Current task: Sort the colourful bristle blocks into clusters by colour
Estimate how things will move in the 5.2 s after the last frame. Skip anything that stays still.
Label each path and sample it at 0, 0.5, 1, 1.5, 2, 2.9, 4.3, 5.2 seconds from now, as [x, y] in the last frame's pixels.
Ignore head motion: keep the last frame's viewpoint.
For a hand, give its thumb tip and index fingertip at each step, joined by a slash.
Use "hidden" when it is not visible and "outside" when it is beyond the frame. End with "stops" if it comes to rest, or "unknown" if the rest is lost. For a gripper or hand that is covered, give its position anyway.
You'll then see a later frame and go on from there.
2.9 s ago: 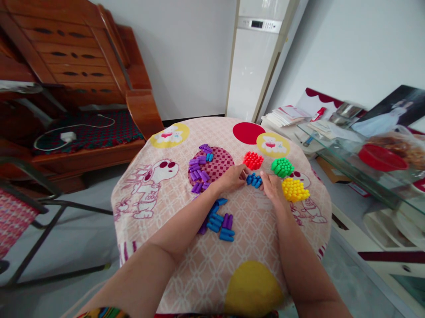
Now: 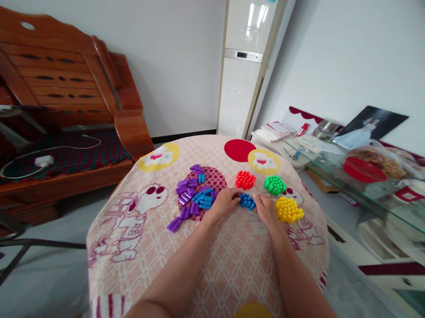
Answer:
blue bristle block: hidden hidden hidden [213, 196] [228, 191] [238, 199] hidden hidden
blue bristle block: hidden hidden hidden hidden hidden [204, 204] [229, 198] [246, 208]
left hand: [239, 200]/[246, 196] [235, 199]/[242, 196] [227, 195]/[233, 191] [210, 193]/[210, 192] [227, 190]/[229, 186] [239, 208]/[237, 200] [231, 198]/[236, 195] [245, 217]/[252, 191]

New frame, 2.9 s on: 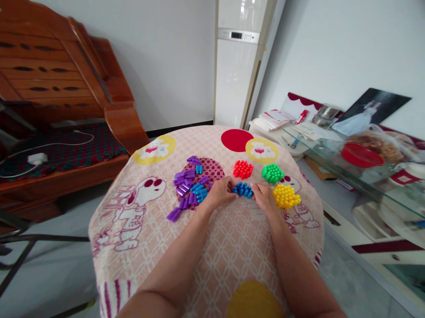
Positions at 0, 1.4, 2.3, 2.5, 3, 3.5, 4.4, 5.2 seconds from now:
blue bristle block: [202, 194] [227, 187] [244, 196] [242, 198] hidden hidden hidden hidden
blue bristle block: [197, 188] [197, 188] [197, 188] [197, 188] [197, 188] [200, 188] [231, 187] [233, 190]
left hand: [237, 196]/[234, 189] [228, 187]/[233, 184] [243, 204]/[249, 179] [244, 207]/[244, 179] [244, 202]/[245, 182] [197, 192]/[199, 185] [231, 193]/[236, 186] [217, 198]/[221, 192]

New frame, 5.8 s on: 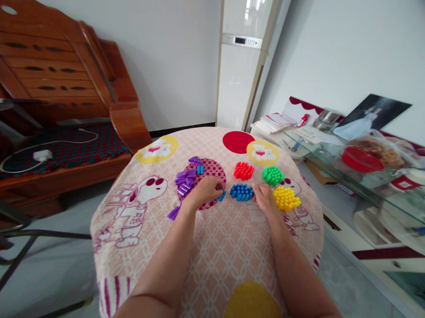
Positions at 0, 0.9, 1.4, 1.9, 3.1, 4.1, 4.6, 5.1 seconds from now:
blue bristle block: [200, 170] [200, 171] [199, 172] [238, 185] hidden hidden hidden hidden
purple bristle block: hidden hidden hidden hidden hidden [201, 208] [215, 217] [215, 219]
left hand: [221, 192]/[225, 192] [211, 176]/[213, 169] [199, 173]/[205, 171] [235, 184]/[241, 187] [192, 167]/[190, 158] [200, 185]/[201, 184] [208, 181]/[213, 175] [173, 196]/[178, 187]
right hand: [253, 183]/[254, 197] [252, 184]/[254, 197] [253, 184]/[254, 198] [253, 183]/[253, 197] [254, 182]/[255, 195] [201, 201]/[201, 210] [219, 220]/[212, 217] [221, 221]/[213, 217]

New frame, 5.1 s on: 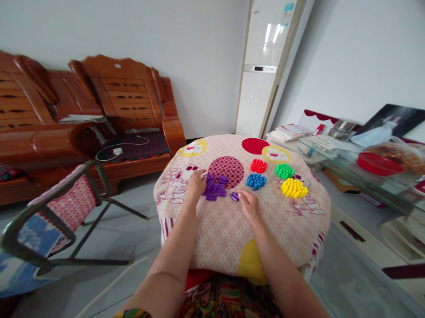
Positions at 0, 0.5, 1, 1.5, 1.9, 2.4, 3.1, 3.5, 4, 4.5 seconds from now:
purple bristle block: [234, 196] [235, 196] [235, 196] [235, 196] [260, 195] [267, 194] stops
purple bristle block: hidden hidden hidden hidden hidden hidden hidden [219, 185] [245, 196] [253, 204]
left hand: [205, 177]/[208, 171] [208, 181]/[212, 174] [226, 183]/[227, 179] [231, 178]/[229, 176] [256, 195]/[259, 198] [238, 191]/[243, 188] [220, 185]/[221, 185] [219, 186]/[218, 186] [248, 198]/[250, 197] [256, 209]/[256, 200]
right hand: [239, 193]/[234, 193] [253, 193]/[249, 191] [262, 198]/[258, 197] [262, 198]/[257, 198] [259, 197]/[255, 195] [266, 197]/[266, 199] [267, 201]/[267, 201] stops

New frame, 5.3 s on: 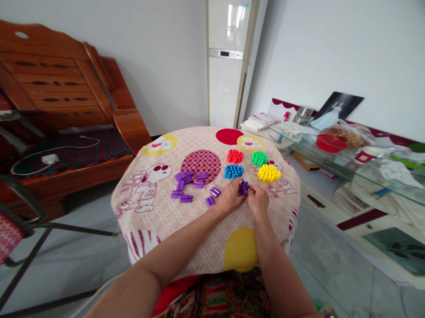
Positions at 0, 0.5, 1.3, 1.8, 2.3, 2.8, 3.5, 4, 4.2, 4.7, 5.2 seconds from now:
purple bristle block: [180, 176] [180, 176] [181, 172] [234, 194] [232, 188] [238, 185] [239, 187] hidden hidden hidden hidden
purple bristle block: hidden hidden hidden [188, 175] [188, 175] [188, 175] [188, 175] [190, 174] [200, 171] [234, 186] [236, 185]
left hand: [242, 196]/[244, 179] [244, 197]/[245, 182] [187, 170]/[184, 169] [239, 198]/[237, 192] [236, 192]/[236, 187] [240, 189]/[242, 182] [182, 173]/[183, 171] [193, 174]/[193, 173] [202, 174]/[202, 172] [232, 192]/[235, 184] [234, 192]/[236, 181]

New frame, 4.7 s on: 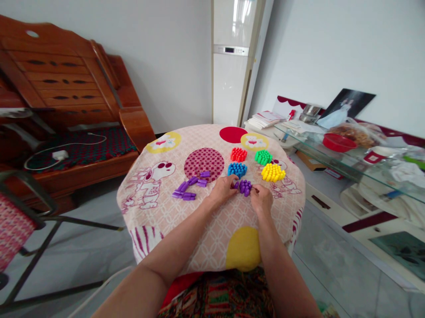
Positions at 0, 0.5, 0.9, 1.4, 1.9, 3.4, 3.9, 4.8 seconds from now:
purple bristle block: [184, 186] [184, 186] [188, 182] [193, 176] [237, 188] stops
left hand: [235, 190]/[238, 183] [237, 191]/[240, 180] [202, 176]/[202, 168] [199, 178]/[196, 171] [240, 194]/[238, 188] [201, 175]/[202, 177] [216, 178]/[218, 175] [239, 190]/[242, 187]

